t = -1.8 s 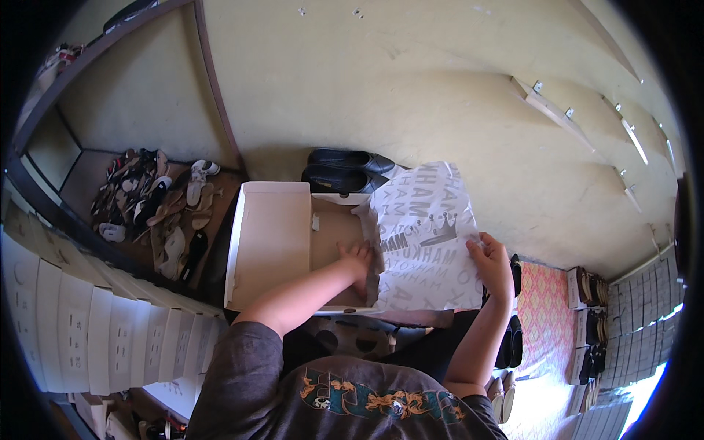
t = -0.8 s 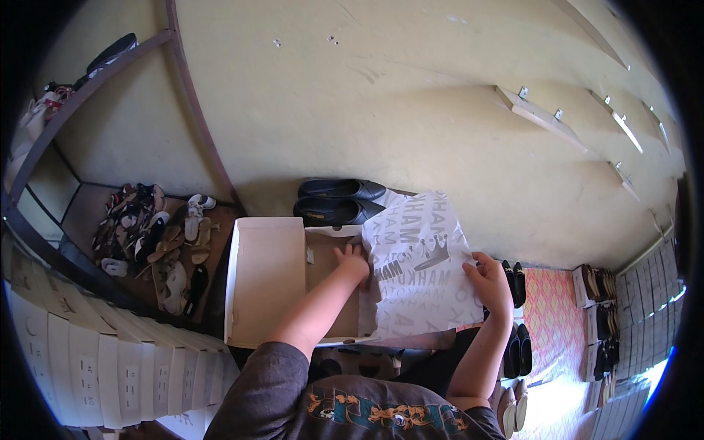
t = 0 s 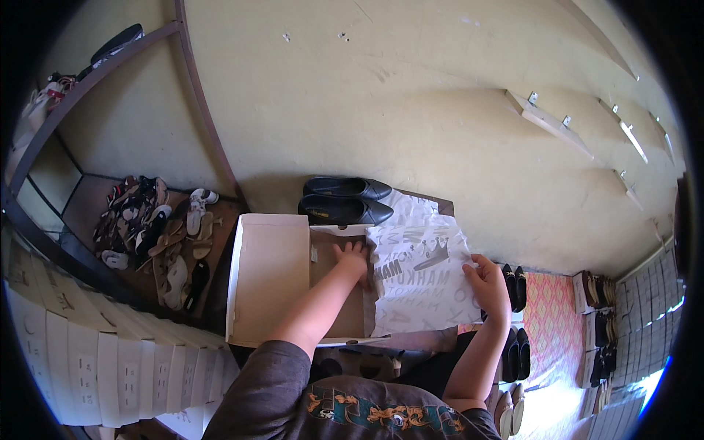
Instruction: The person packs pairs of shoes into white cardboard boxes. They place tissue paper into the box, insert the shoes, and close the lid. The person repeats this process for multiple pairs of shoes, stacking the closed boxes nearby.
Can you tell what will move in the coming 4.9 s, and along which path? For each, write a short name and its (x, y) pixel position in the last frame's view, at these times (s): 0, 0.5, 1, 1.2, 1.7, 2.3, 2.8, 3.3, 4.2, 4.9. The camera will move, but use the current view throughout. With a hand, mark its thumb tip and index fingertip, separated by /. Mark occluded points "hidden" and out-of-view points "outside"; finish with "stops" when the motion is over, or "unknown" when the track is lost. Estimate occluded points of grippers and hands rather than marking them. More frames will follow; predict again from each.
black flat shoe: (348, 188) (348, 188) (348, 188) (349, 188) (350, 184) (342, 224) (346, 284) (353, 286) (362, 281) (363, 278)
left hand: (368, 293)/(367, 245) (368, 292)/(365, 245) (357, 214)/(351, 216) (356, 198)/(352, 196) (362, 188)/(355, 187) (357, 220)/(358, 188) (367, 281)/(362, 260) (371, 275)/(360, 260) (375, 272)/(366, 253) (379, 271)/(365, 253)
right hand: (468, 268)/(467, 262) (468, 264)/(466, 259) (466, 267)/(462, 260) (465, 264)/(461, 258) (474, 265)/(463, 265) (498, 250)/(468, 257) (496, 257)/(466, 263) (466, 279)/(452, 269) (397, 329)/(387, 324) (383, 321)/(381, 331)

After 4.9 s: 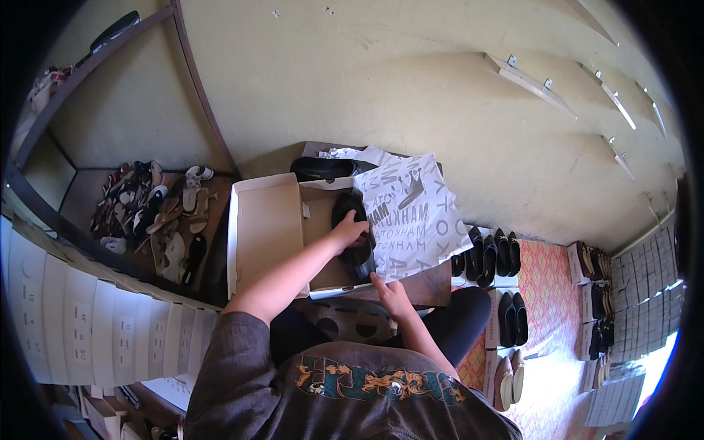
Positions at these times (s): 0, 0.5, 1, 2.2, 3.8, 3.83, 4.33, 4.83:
printed tissue paper sheet: (411, 217) (411, 217) (411, 217) (411, 217) (396, 204) (393, 201) (313, 228) (311, 225)
left hand: (368, 227)/(354, 212) (363, 262)/(358, 228) (362, 276)/(361, 233) (364, 214)/(367, 202) (379, 289)/(378, 281) (377, 289)/(377, 281) (351, 313)/(352, 307) (348, 270)/(330, 240)
right hand: (374, 274)/(373, 286) (374, 278)/(376, 288) (376, 278)/(375, 289) (403, 245)/(400, 236) (387, 183)/(379, 173) (382, 188)/(376, 178) (315, 201)/(325, 184) (319, 208)/(320, 188)

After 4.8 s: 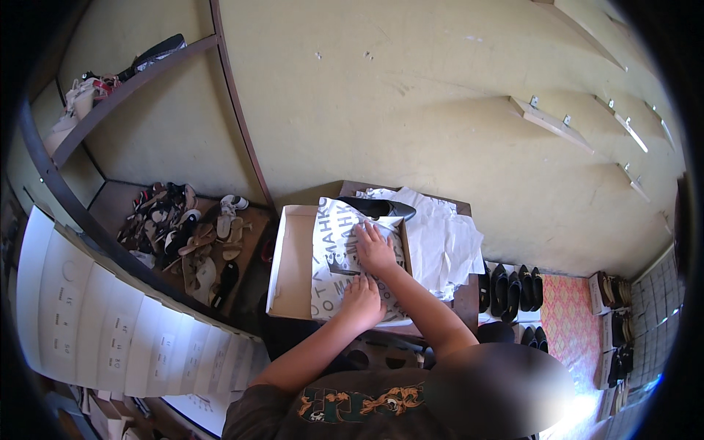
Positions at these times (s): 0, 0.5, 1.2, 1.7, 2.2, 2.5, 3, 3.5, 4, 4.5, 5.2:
printed tissue paper sheet: (354, 264) (373, 269) (375, 270) (378, 267) (379, 268) (379, 269) (378, 266) (374, 266) (377, 259) stops
black flat shoe: (375, 208) (375, 208) (375, 208) (375, 208) (375, 208) (375, 208) (375, 208) (375, 208) (372, 213) (377, 208) (379, 252)
left hand: (384, 306)/(368, 278) (392, 308)/(368, 291) (388, 315)/(372, 319) (386, 306)/(380, 302) (362, 315)/(356, 297) unknown
right hand: (357, 247)/(359, 228) (360, 256)/(358, 242) (352, 260)/(355, 250) (351, 259)/(352, 255) (348, 254)/(350, 248) (351, 260)/(353, 252) (347, 254)/(349, 245) (360, 270)/(355, 257) (404, 222)/(387, 212) (399, 226)/(397, 215) (388, 312)/(381, 266)

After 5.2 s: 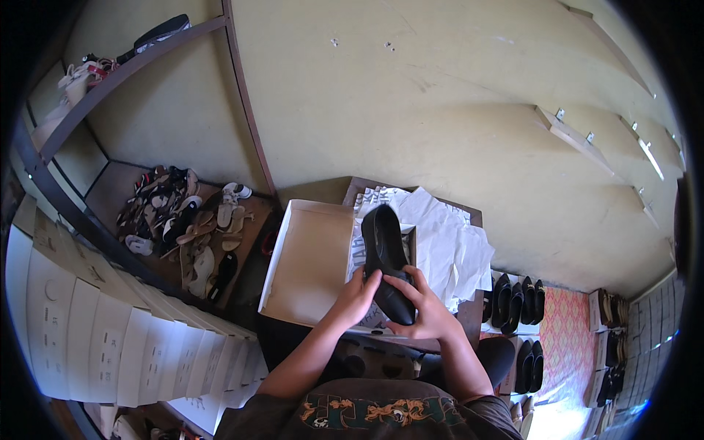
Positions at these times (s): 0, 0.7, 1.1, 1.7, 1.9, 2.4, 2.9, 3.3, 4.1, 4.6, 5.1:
black flat shoe: (387, 262) (370, 274) (376, 271) (368, 278) (365, 279) (366, 272) stops
left hand: (378, 270)/(379, 273) (363, 342)/(352, 318) (373, 335)/(358, 309) (361, 332)/(344, 322) stops
right hand: (392, 326)/(388, 278) (374, 324)/(362, 285) (381, 319)/(370, 278) (369, 329)/(362, 292) (364, 326)/(361, 287) (362, 324)/(362, 290) (357, 320)/(361, 286) (358, 319)/(361, 287) (357, 317)/(366, 281) stops

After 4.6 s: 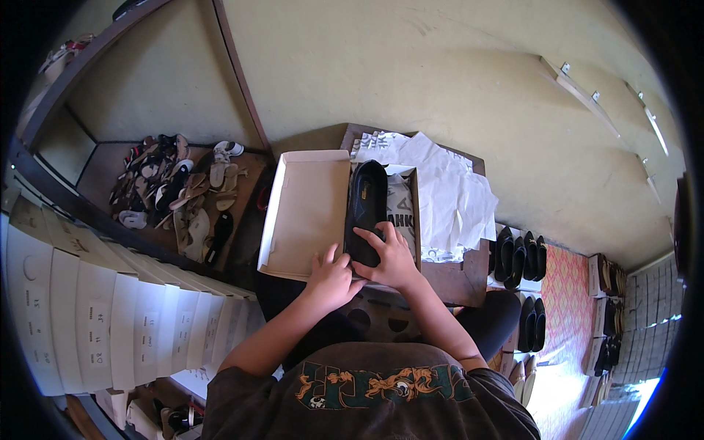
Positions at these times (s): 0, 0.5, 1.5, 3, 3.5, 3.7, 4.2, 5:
left hand: (361, 285)/(348, 273) (363, 284)/(348, 271) (353, 271)/(342, 265) (347, 210)/(349, 205) (345, 211)/(347, 201) (346, 208)/(347, 200) (342, 207)/(341, 189) (346, 241)/(345, 218)
right hand: (359, 266)/(361, 230) (360, 264)/(365, 228) (363, 261)/(360, 230) stops

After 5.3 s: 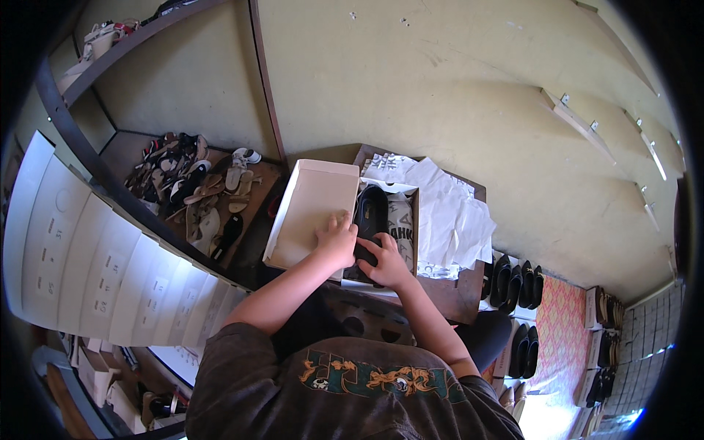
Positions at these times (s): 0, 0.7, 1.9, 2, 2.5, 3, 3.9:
left hand: (350, 258)/(351, 230) (349, 256)/(350, 229) (350, 277)/(344, 270) (350, 278)/(343, 270) (362, 274)/(358, 255) (382, 277)/(377, 264) (301, 202)/(306, 191)
right hand: (362, 265)/(361, 240) (361, 265)/(359, 242) (364, 259)/(368, 239) (363, 260)/(366, 240) (369, 247)/(367, 228) (380, 229)/(381, 215) (420, 243)/(417, 233)

